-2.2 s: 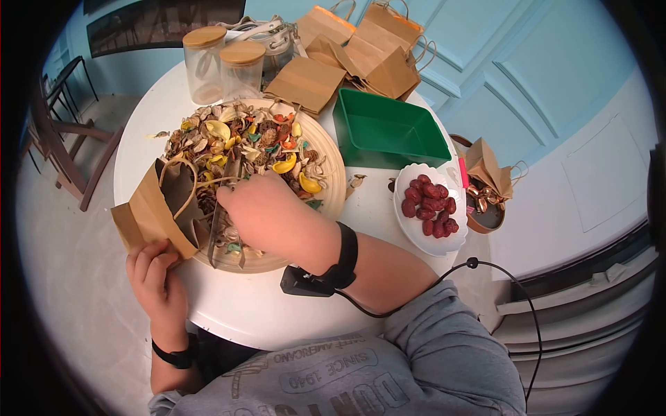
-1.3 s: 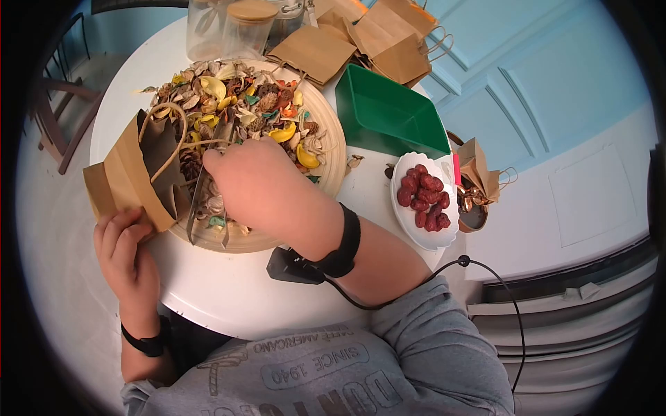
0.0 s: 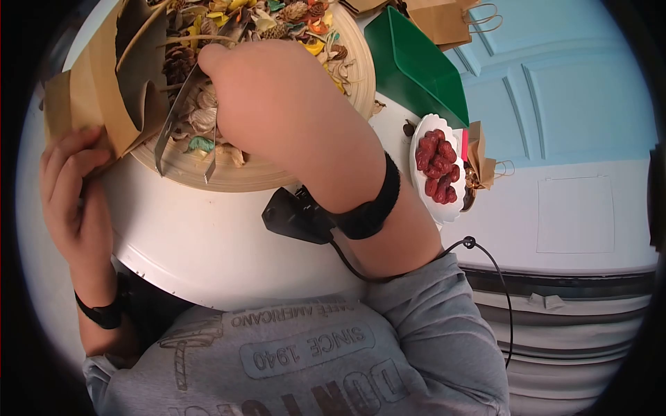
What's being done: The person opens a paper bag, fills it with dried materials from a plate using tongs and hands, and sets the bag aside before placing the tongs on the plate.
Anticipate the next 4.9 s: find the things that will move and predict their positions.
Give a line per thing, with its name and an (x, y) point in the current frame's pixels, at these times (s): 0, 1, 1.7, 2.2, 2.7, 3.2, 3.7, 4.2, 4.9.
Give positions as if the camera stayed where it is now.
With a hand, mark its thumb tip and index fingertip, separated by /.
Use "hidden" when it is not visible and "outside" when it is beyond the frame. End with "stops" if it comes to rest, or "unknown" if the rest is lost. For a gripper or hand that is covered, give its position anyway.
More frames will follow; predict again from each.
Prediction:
brown paper bag: (107, 83) (101, 73) stops
metal tongs: (194, 96) (201, 83) stops

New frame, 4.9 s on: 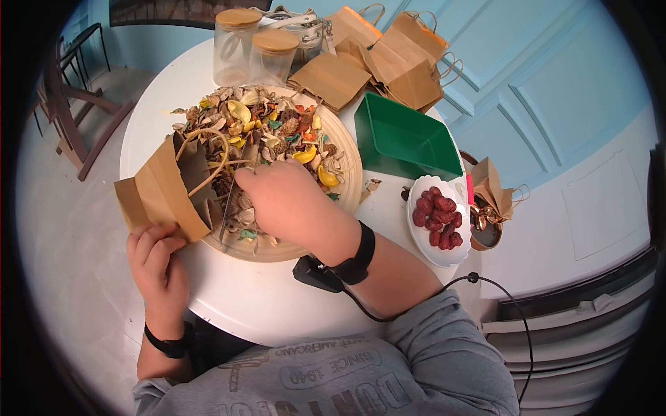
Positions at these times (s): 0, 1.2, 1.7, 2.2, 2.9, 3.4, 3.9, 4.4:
right hand: (265, 201)/(254, 187) (261, 196)/(252, 186) (262, 194)/(252, 186) (259, 193)/(252, 186) (259, 187)/(245, 178) (260, 189)/(252, 182) stops

